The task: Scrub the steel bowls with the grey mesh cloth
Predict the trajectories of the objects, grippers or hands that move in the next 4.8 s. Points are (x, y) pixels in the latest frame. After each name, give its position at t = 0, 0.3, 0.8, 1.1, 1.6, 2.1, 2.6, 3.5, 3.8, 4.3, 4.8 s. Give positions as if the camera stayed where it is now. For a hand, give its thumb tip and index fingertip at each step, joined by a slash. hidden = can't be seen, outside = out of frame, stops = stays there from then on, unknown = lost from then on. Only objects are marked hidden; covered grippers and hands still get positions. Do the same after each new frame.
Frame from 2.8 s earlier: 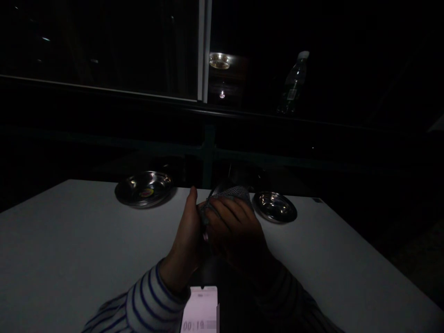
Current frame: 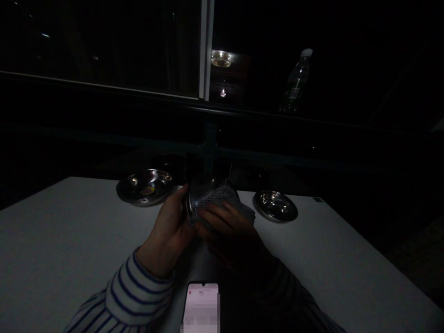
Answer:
deep steel bowl: (210, 203) (214, 201) (221, 207) (222, 208) (222, 212) (222, 214) (223, 214) (223, 219) (224, 220) (221, 218) (220, 219)
grey mesh cloth: (225, 201) (228, 201) (229, 198) (229, 198) (230, 198) (232, 201) (230, 202) (237, 204) (241, 206) (235, 208) (229, 204)
left hand: (195, 189)/(207, 185) (199, 187)/(213, 181) (202, 183)/(220, 202) (203, 183)/(225, 199) (203, 184)/(228, 200) (202, 186)/(227, 198) (202, 187)/(227, 198) (214, 190)/(221, 209) (223, 196)/(230, 209) (213, 191)/(227, 200) (210, 191)/(219, 207)
right hand: (204, 242)/(195, 226) (206, 238)/(198, 223) (208, 235)/(203, 217) (208, 233)/(204, 214) (210, 231)/(207, 214) (207, 240)/(203, 225) (208, 244)/(206, 233) (215, 234)/(214, 237) (222, 234)/(212, 234) (231, 231)/(229, 220) (216, 227)/(212, 215)

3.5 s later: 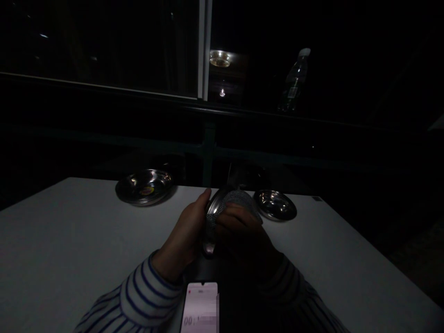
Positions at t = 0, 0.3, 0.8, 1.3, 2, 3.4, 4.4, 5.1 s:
deep steel bowl: (222, 218) (224, 220) (221, 218) (220, 219) (219, 217) hidden (222, 219) (216, 195)
grey mesh cloth: (236, 203) (240, 205) (234, 208) (228, 204) (219, 204) (233, 208) (226, 210) (250, 194)
left hand: (213, 190)/(220, 209) (222, 196)/(229, 208) (212, 191)/(226, 199) (209, 191)/(218, 206) (200, 191)/(211, 203) unknown
right hand: (214, 234)/(213, 236) (221, 234)/(212, 234) (230, 231)/(228, 220) (215, 227)/(212, 215) (205, 232)/(200, 210) (239, 199)/(233, 184) (231, 206)/(224, 188) (254, 195)/(253, 171)

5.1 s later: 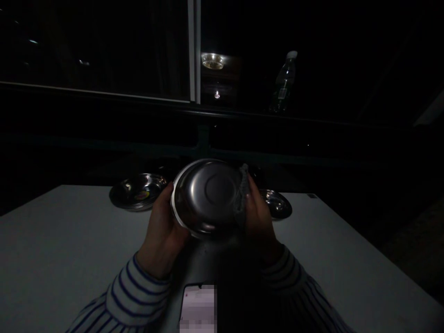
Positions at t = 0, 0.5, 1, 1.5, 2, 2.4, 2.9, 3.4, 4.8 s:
deep steel bowl: (210, 197) (202, 193) (212, 202) (223, 211) (210, 206) (208, 212) (202, 215) (203, 209) (210, 214)
grey mesh cloth: (242, 194) (221, 197) (228, 201) (259, 182) (225, 201) (222, 197) (219, 198) (195, 220) (204, 214)
right hand: (246, 195)/(245, 171) (214, 223)/(213, 200) (228, 214)/(223, 199) (265, 190)/(262, 177) (224, 215)/(213, 199) (220, 212)/(210, 200) (214, 217)/(205, 203) (207, 232)/(193, 222) (206, 231)/(195, 218)

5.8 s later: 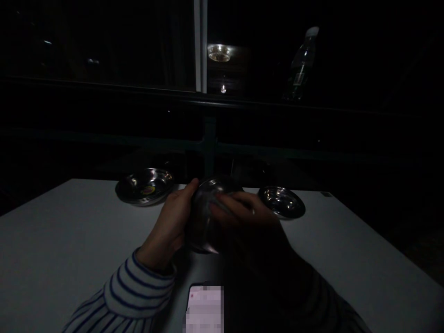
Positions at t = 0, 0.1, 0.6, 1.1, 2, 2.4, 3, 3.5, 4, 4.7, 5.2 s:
deep steel bowl: (215, 216) (217, 215) (217, 209) (219, 221) (214, 186) (212, 186) (218, 193) (220, 193) (212, 190) stops
grey mesh cloth: (217, 205) (234, 189) (245, 186) (228, 194) (214, 210) (215, 209) (214, 209) (216, 208) (214, 207) (216, 206) (238, 192)
left hand: (202, 181)/(206, 189) (203, 182)/(207, 190) (198, 180)/(203, 187) (204, 186)/(209, 191) (177, 175)/(188, 167) (177, 177)/(187, 172) (185, 182)/(196, 180) (183, 181)/(195, 178) (182, 179)/(192, 176) stops
right hand: (223, 222)/(212, 207) (240, 206)/(229, 190) (250, 198)/(238, 184) (227, 215)/(218, 198) (209, 238)/(197, 220) (209, 238)/(197, 222) (213, 237)/(201, 223) (214, 235)/(202, 220) (214, 233)/(201, 222) (222, 221)/(211, 214) (239, 212)/(230, 204)

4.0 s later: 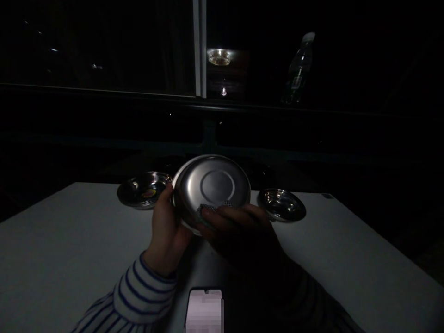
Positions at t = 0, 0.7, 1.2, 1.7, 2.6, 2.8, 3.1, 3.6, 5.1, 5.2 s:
deep steel bowl: (212, 194) (212, 193) (213, 195) (213, 200) (219, 222) (220, 223) (220, 223) (218, 218) stops
grey mesh cloth: (214, 211) (216, 210) (237, 197) (244, 186) (239, 189) (231, 188) (234, 187) (204, 213) (234, 197) (222, 207)
left hand: (183, 184)/(193, 180) (183, 184)/(193, 177) (182, 182)/(192, 177) (183, 182)/(191, 179) (204, 188)/(210, 196) (205, 188)/(211, 196) (205, 189)/(211, 196) (197, 188)/(202, 193) (195, 189)/(203, 192) (194, 189)/(201, 192)
right hand: (214, 237)/(201, 226) (222, 225)/(211, 219) (238, 216)/(230, 209) (245, 204)/(236, 193) (243, 204)/(232, 190) (236, 211)/(226, 194) (239, 207)/(228, 191) (211, 238)/(198, 220) (232, 215)/(225, 206) (227, 220)/(222, 211)

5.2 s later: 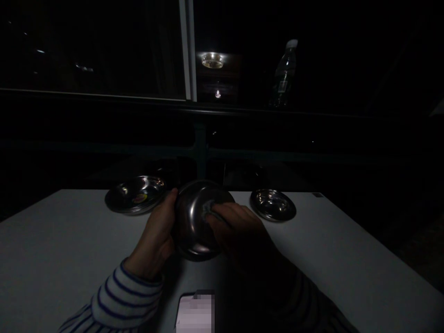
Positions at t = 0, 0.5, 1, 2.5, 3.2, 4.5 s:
deep steel bowl: (204, 220) (204, 213) (202, 203) (205, 216) (198, 203) (211, 209)
grey mesh cloth: (210, 210) (214, 205) (208, 209) (221, 198) (213, 210) (187, 214)
left hand: (182, 193)/(190, 195) (175, 188)/(183, 189) (168, 184)/(182, 183) (181, 187)/(190, 192) (167, 184)/(177, 183) (179, 187)/(189, 190)
right hand: (215, 223)/(209, 214) (216, 223)/(209, 216) (217, 228)/(210, 221) (226, 212)/(219, 205) (218, 225)/(212, 219) (198, 248)/(184, 222)

